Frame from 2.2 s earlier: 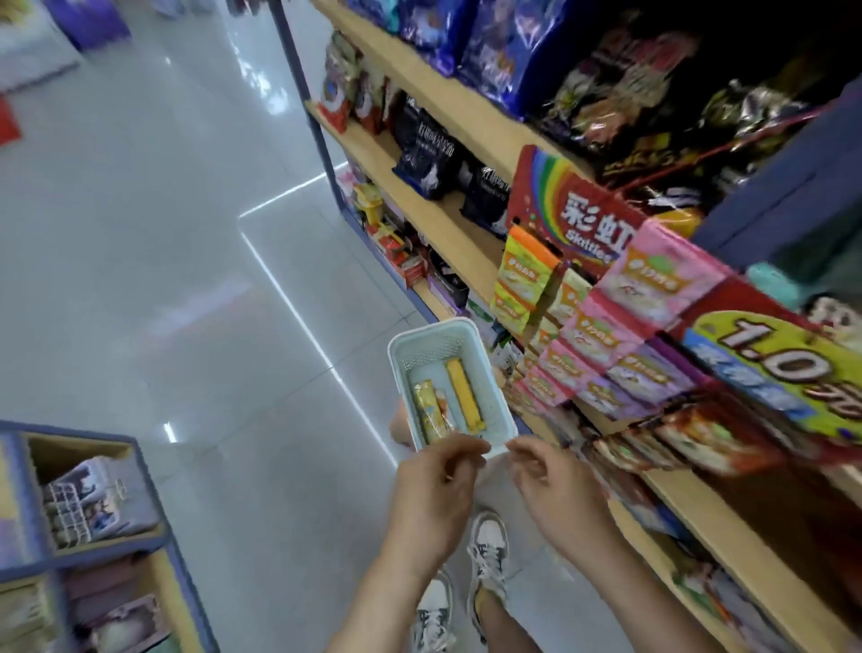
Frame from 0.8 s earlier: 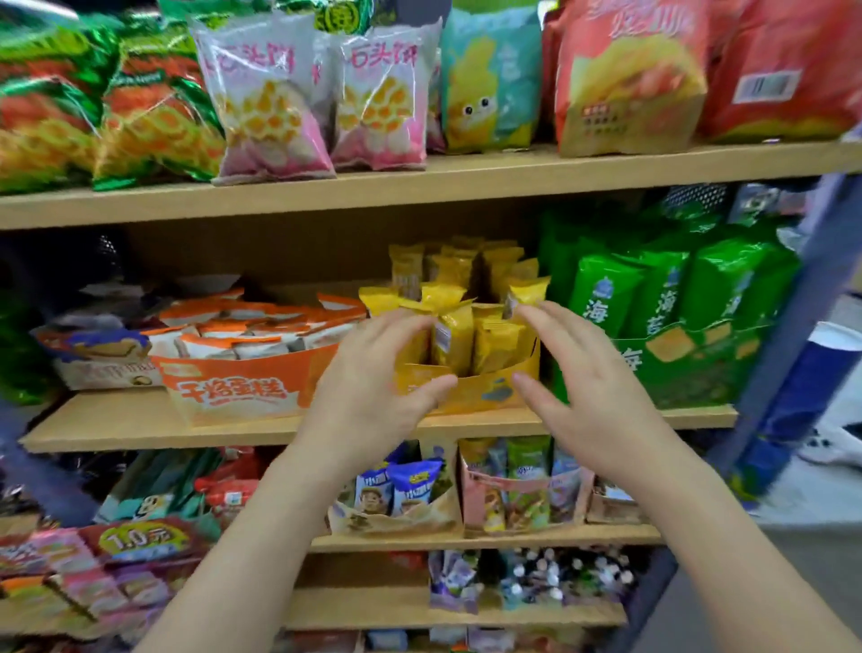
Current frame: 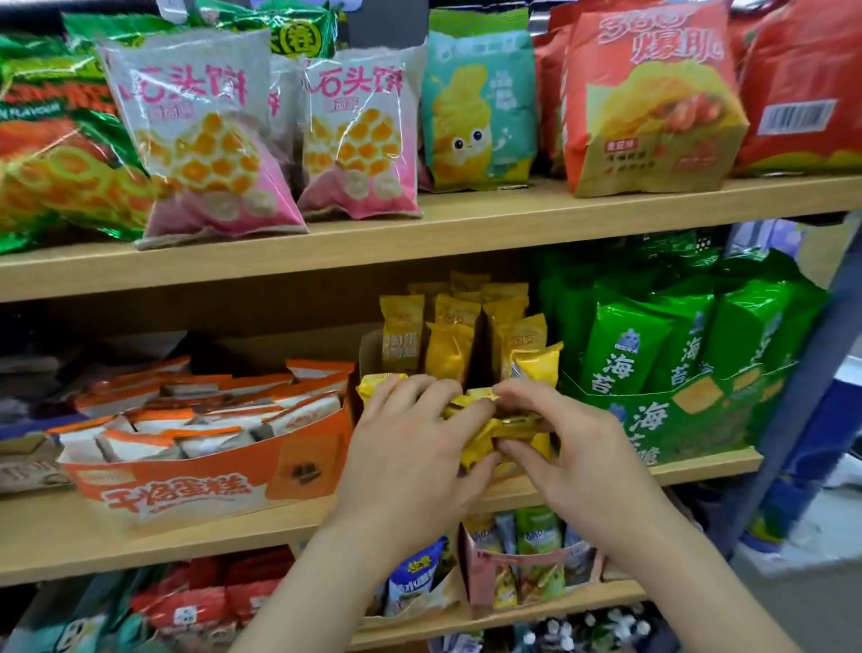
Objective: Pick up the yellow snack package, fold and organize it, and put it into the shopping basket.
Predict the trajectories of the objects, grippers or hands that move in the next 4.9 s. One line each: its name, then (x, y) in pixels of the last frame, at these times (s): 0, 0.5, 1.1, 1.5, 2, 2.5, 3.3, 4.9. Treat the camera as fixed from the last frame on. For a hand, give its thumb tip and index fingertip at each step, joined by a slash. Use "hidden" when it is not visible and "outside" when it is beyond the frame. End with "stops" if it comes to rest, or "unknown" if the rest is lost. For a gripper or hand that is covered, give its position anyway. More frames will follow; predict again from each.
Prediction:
yellow snack package: (448, 353) (461, 342) (511, 322) (598, 348) (539, 416) (543, 423) (528, 514) (538, 454)
left hand: (491, 455)/(482, 410) (489, 483)/(482, 427) (495, 433)/(479, 391) (491, 415)/(472, 354) (483, 469)/(479, 418) (562, 501)/(515, 378) (508, 416)/(509, 391) unknown
right hand: (498, 443)/(484, 388) (455, 369)/(462, 335) (594, 294)/(587, 284) (720, 382)/(733, 379) (664, 370)/(662, 372) (555, 423)/(577, 345) (503, 480)/(494, 384) (509, 477)/(493, 410)

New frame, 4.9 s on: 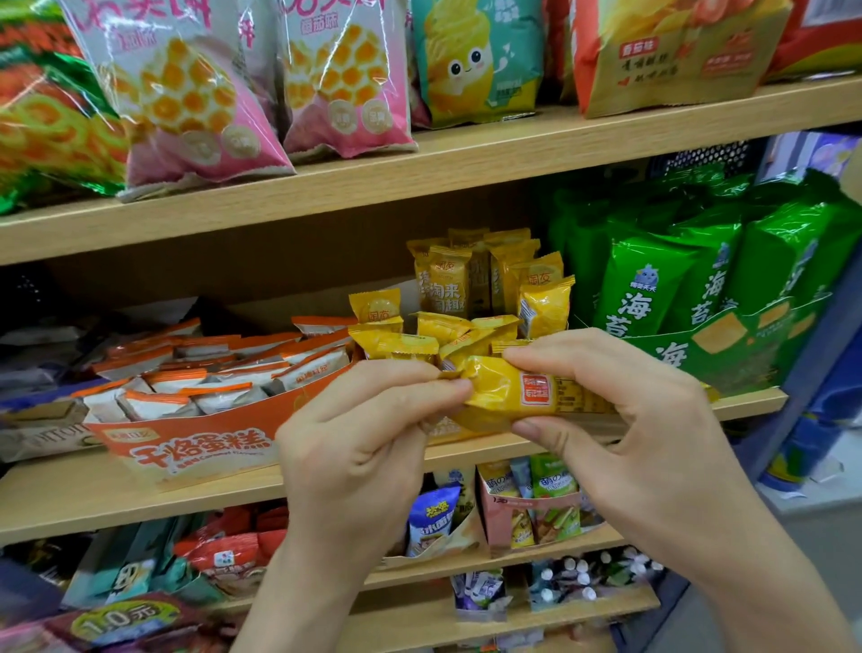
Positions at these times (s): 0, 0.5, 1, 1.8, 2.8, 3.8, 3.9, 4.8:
yellow snack package: (545, 392) (540, 364) (563, 334) (509, 341) (477, 427) (502, 488) (504, 488) (495, 409)
right hand: (516, 417)/(497, 351) (518, 389)/(505, 330) (507, 380)/(620, 253) (499, 377)/(555, 265) (482, 397)/(480, 376) (478, 393)/(481, 392) (480, 395)/(485, 398) (461, 425)/(467, 396)

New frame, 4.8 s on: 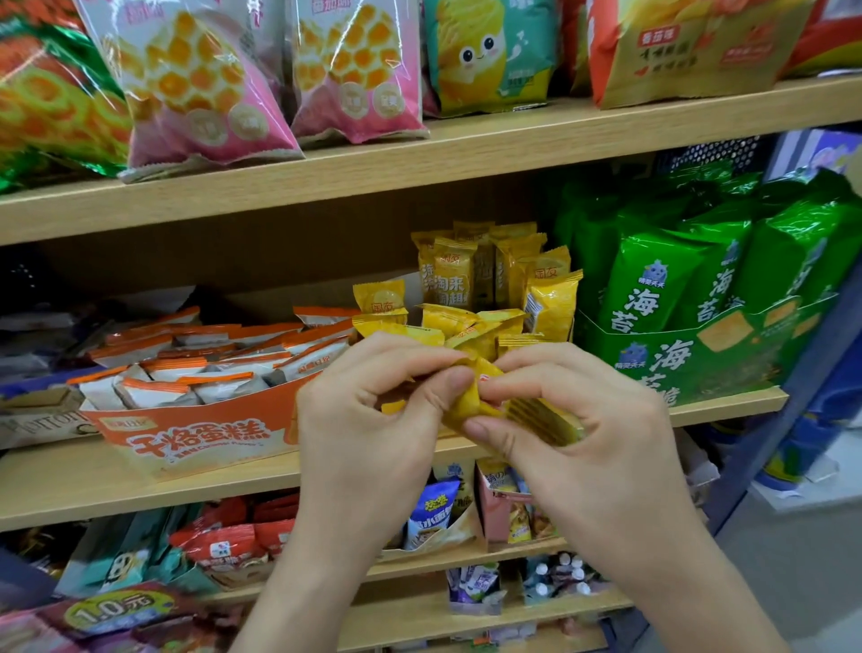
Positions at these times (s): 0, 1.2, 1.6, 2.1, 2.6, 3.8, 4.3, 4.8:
yellow snack package: (505, 401) (470, 371) (500, 355) (586, 282) (503, 278) (461, 275) (471, 267) (471, 267)
yellow snack package: hidden hidden hidden hidden (399, 329) (322, 297) (293, 317) (239, 354)
left hand: (468, 365)/(478, 346) (391, 348)/(392, 339) (460, 367)/(419, 350) (399, 291)/(405, 276) (430, 357)/(444, 333) (302, 296)/(301, 292) unknown
right hand: (470, 418)/(475, 388) (506, 393)/(519, 330) (577, 350)/(583, 299) (662, 282)/(705, 227) (520, 262)/(529, 210) (458, 269)/(444, 216) (392, 287)/(374, 274) (355, 349)/(344, 262)

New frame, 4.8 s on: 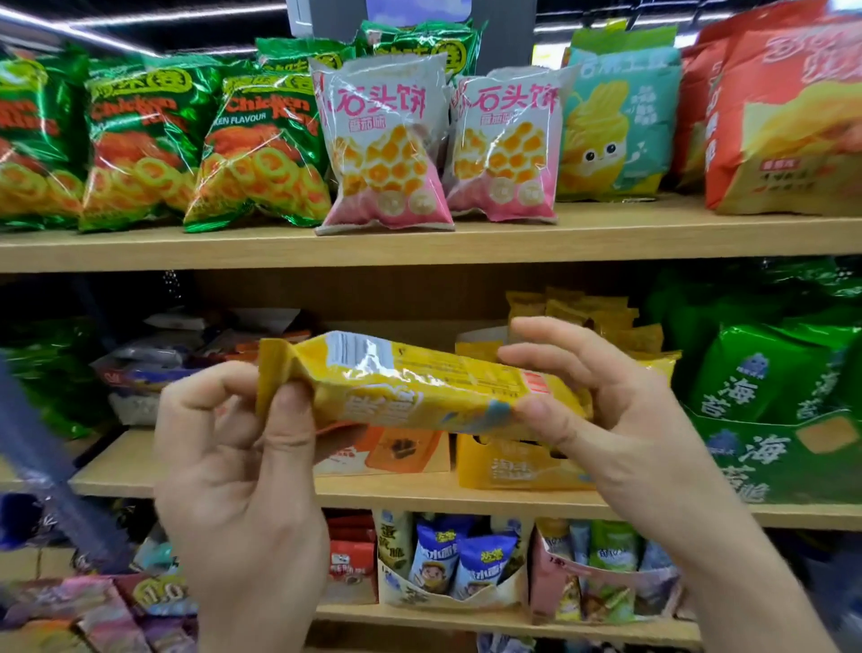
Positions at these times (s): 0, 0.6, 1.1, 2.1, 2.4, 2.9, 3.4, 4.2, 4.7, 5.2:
yellow snack package: (420, 385) (497, 456) (515, 497) (589, 513) (576, 530) (589, 523) (602, 540) (621, 559) (640, 597) (634, 568)
left hand: (284, 373)/(265, 352) (443, 440)/(446, 415) (466, 480)/(481, 462) (463, 481)/(494, 464) (576, 551)/(586, 508) (571, 543)/(638, 493) (646, 540)/(670, 484) (589, 500)/(578, 508) (621, 510)/(614, 520) (615, 558)/(621, 516)
right hand: (519, 398)/(502, 324) (460, 498)/(449, 414) (475, 532)/(454, 430) (633, 598)/(576, 455) (665, 598)/(635, 497) (710, 588)/(668, 484) (693, 593)/(659, 485) (626, 544)/(611, 490) (631, 553)/(622, 481) (636, 565)/(592, 517)

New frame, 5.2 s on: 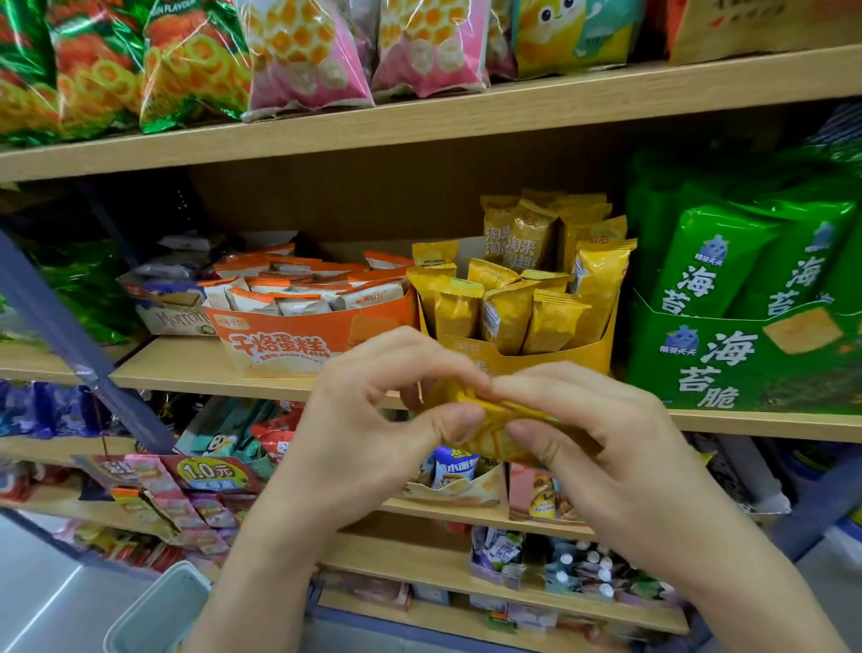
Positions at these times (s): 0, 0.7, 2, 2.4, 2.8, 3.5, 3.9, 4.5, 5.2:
yellow snack package: (505, 421) (512, 397) (469, 380) (483, 386) (494, 392) (503, 406) (530, 360) (491, 276) (460, 210)
left hand: (480, 408)/(493, 373) (465, 396)/(470, 365) (506, 395)/(519, 342) (494, 383)/(516, 332) (513, 380)/(536, 346) (503, 348)/(515, 342) (523, 317)/(541, 275) (453, 256)/(456, 239) (456, 310)/(473, 281)
right hand: (512, 421)/(474, 378) (535, 415)/(510, 364) (545, 406)/(534, 340) (569, 390)/(569, 341) (538, 390)/(546, 357) (518, 419)/(528, 357) (515, 352)/(551, 237) unknown

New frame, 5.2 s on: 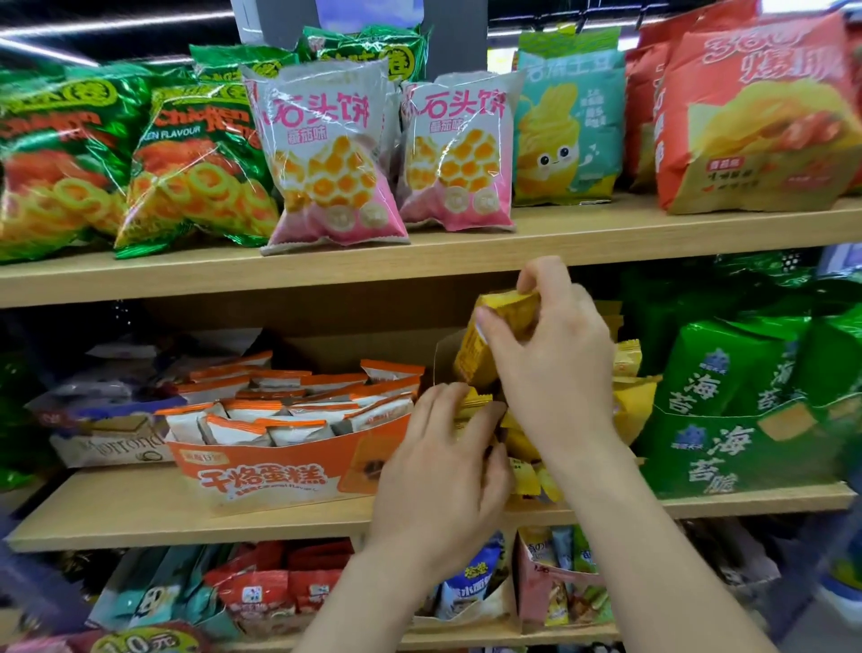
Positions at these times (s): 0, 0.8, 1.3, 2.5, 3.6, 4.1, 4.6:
yellow snack package: (496, 337) (477, 344) (516, 352) (515, 325) stops
yellow snack package: hidden hidden hidden (553, 323) (646, 381) (616, 420) (550, 515)
left hand: (502, 440)/(503, 399) (501, 416)/(482, 360) (497, 426)/(499, 371) (516, 384)/(521, 382) (504, 377)/(501, 332) (498, 418)/(498, 348) (467, 517)/(472, 469)
right hand: (485, 301)/(516, 284) (473, 321)/(491, 299) (535, 351)/(531, 319) (543, 358)/(534, 314) (689, 422)/(733, 409) (719, 449)/(735, 416) (567, 547)/(543, 432)

